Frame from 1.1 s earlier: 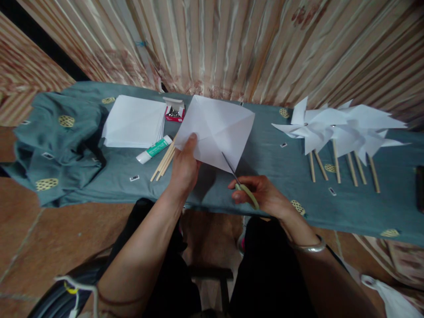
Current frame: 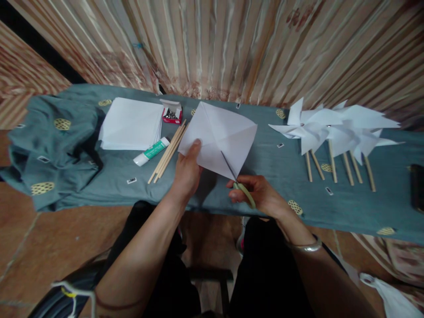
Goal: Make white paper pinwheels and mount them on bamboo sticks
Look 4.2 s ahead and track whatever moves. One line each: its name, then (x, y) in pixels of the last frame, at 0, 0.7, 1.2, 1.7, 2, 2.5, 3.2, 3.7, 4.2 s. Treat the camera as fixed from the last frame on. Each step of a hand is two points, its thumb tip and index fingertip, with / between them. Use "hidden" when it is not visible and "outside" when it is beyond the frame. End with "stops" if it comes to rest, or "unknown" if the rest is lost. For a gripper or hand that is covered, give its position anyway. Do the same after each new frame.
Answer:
creased white paper square: (217, 140) (221, 143) (221, 143) (221, 143) (220, 143) (207, 143) (239, 147) (228, 144) (205, 126)
green-handled scissors: (237, 182) (238, 182) (238, 181) (237, 181) (236, 182) (278, 162) (277, 149) (268, 151) (242, 183)
left hand: (199, 139)/(199, 131) (203, 141)/(202, 134) (203, 141)/(203, 135) (203, 142)/(202, 134) (201, 142)/(201, 134) (189, 139)/(189, 131) (206, 140)/(229, 148) (209, 145)/(217, 139) (182, 131)/(189, 122)
right hand: (225, 198)/(228, 193) (225, 196)/(228, 190) (225, 195)/(229, 190) (224, 194)/(228, 190) (223, 194)/(227, 191) (271, 166)/(259, 169) (259, 149)/(261, 149) (248, 151)/(251, 151) (241, 196)/(229, 192)

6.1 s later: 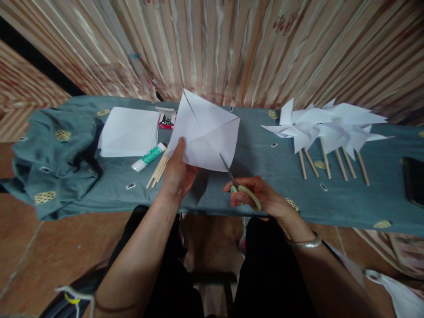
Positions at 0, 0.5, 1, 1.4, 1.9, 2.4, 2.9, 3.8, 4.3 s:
creased white paper square: (204, 133) (201, 133) (207, 137) (207, 137) (212, 138) (214, 140) (214, 141) (214, 141) (206, 142)
left hand: (183, 138)/(184, 128) (181, 138)/(186, 127) (187, 142)/(194, 134) (185, 141)/(192, 134) (193, 142)/(199, 140) (196, 143)/(200, 141) (196, 144)/(200, 143) (197, 145)/(201, 142) (189, 145)/(193, 140)
right hand: (228, 199)/(225, 195) (226, 201)/(225, 195) (226, 197)/(225, 194) (226, 196)/(226, 193) (226, 192)/(226, 193) (224, 196)/(226, 192) (224, 195)/(226, 191) (225, 191)/(227, 191) (237, 204)/(238, 195)

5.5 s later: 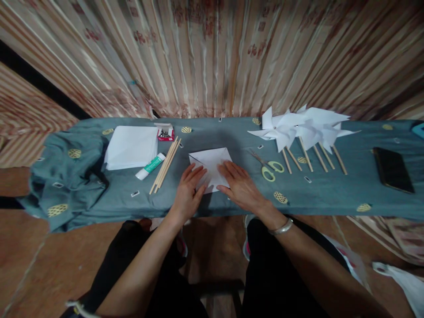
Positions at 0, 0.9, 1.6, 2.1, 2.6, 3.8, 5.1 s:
green and white glue stick: (153, 165) (152, 166) (170, 163) (220, 167) (225, 157) (227, 157) (218, 161)
white glue stick cap: (142, 174) hidden (157, 173) (205, 173) (205, 168) hidden hidden
left hand: (206, 183)/(208, 171) (152, 174)/(148, 161) (166, 174)/(165, 167) (212, 178)/(210, 170) (217, 170)/(213, 161) (205, 178)/(214, 172) (208, 179)/(217, 174)
right hand: (219, 185)/(218, 167) (219, 182)/(216, 169) (219, 174)/(218, 162) (225, 162)/(223, 164) (229, 150)/(229, 158) (225, 162)/(227, 157) (217, 164)/(219, 161)

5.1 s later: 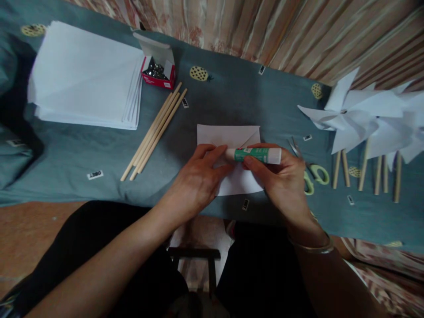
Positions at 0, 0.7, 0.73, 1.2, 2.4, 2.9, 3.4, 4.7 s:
green and white glue stick: (252, 155) (249, 158) (249, 158) (247, 157) (249, 159) (249, 157) (247, 155) (300, 145)
left hand: (219, 173)/(234, 168) (222, 173)/(234, 169) (223, 173)/(235, 169) (221, 173)/(234, 169) (220, 174)/(233, 169) (222, 174)/(234, 170) (220, 174)/(234, 170) (212, 146)/(221, 136)
right hand: (244, 158)/(249, 152) (238, 164)/(242, 153) (238, 164)/(241, 153) (235, 163)/(235, 153) (236, 164)/(237, 156) (237, 162)/(237, 154) (235, 161)/(236, 150) (322, 136)/(294, 150)

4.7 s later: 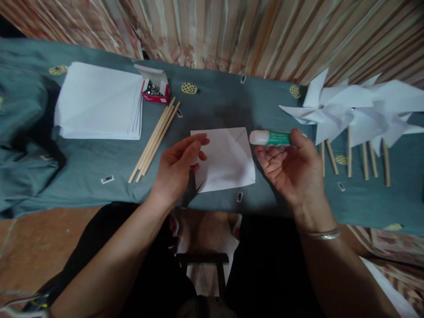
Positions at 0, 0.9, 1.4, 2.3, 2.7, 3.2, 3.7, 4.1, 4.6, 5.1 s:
green and white glue stick: (277, 139) (248, 170) (237, 172) (144, 140) (138, 135) stops
white glue stick cap: (194, 167) (217, 175) (210, 180) (124, 153) (119, 147) stops
left hand: (201, 146)/(210, 138) (221, 187)/(226, 163) (224, 191)/(225, 167) (141, 154)/(124, 133) (204, 200)/(208, 182) (210, 194)/(216, 188) (224, 198)/(229, 187) (222, 194)/(234, 185) stops
right hand: (290, 129)/(272, 143) (254, 173)/(249, 166) (237, 177)/(234, 171) (226, 196)/(227, 176) (228, 192)/(223, 183) (221, 197)/(223, 181) (237, 195)/(229, 192) (236, 180)/(235, 177) (234, 179)/(230, 180) (233, 181)/(231, 182)

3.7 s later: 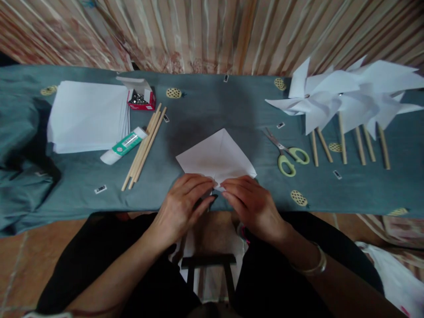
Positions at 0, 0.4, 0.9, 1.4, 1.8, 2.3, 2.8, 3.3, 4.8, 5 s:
creased white paper square: (217, 163) (218, 160) (216, 161) (217, 161) (217, 161) (216, 161) (216, 162) (217, 162) (194, 163) (192, 163)
left hand: (214, 198)/(218, 186) (213, 194)/(223, 183) (212, 194)/(221, 184) (214, 193)/(222, 182) (215, 192)/(223, 182) (216, 193)/(222, 182) (216, 192)/(220, 185) (217, 189)/(221, 183) (191, 187)/(200, 175) (209, 198)/(209, 180)
right hand: (226, 193)/(218, 192) (225, 178)/(225, 176) (223, 178)/(221, 179) (222, 179)/(222, 181) (222, 179)/(223, 179) (226, 175)/(216, 172) (221, 178)/(215, 170) (246, 155)/(240, 140) (221, 189)/(211, 178) (219, 188)/(211, 176)

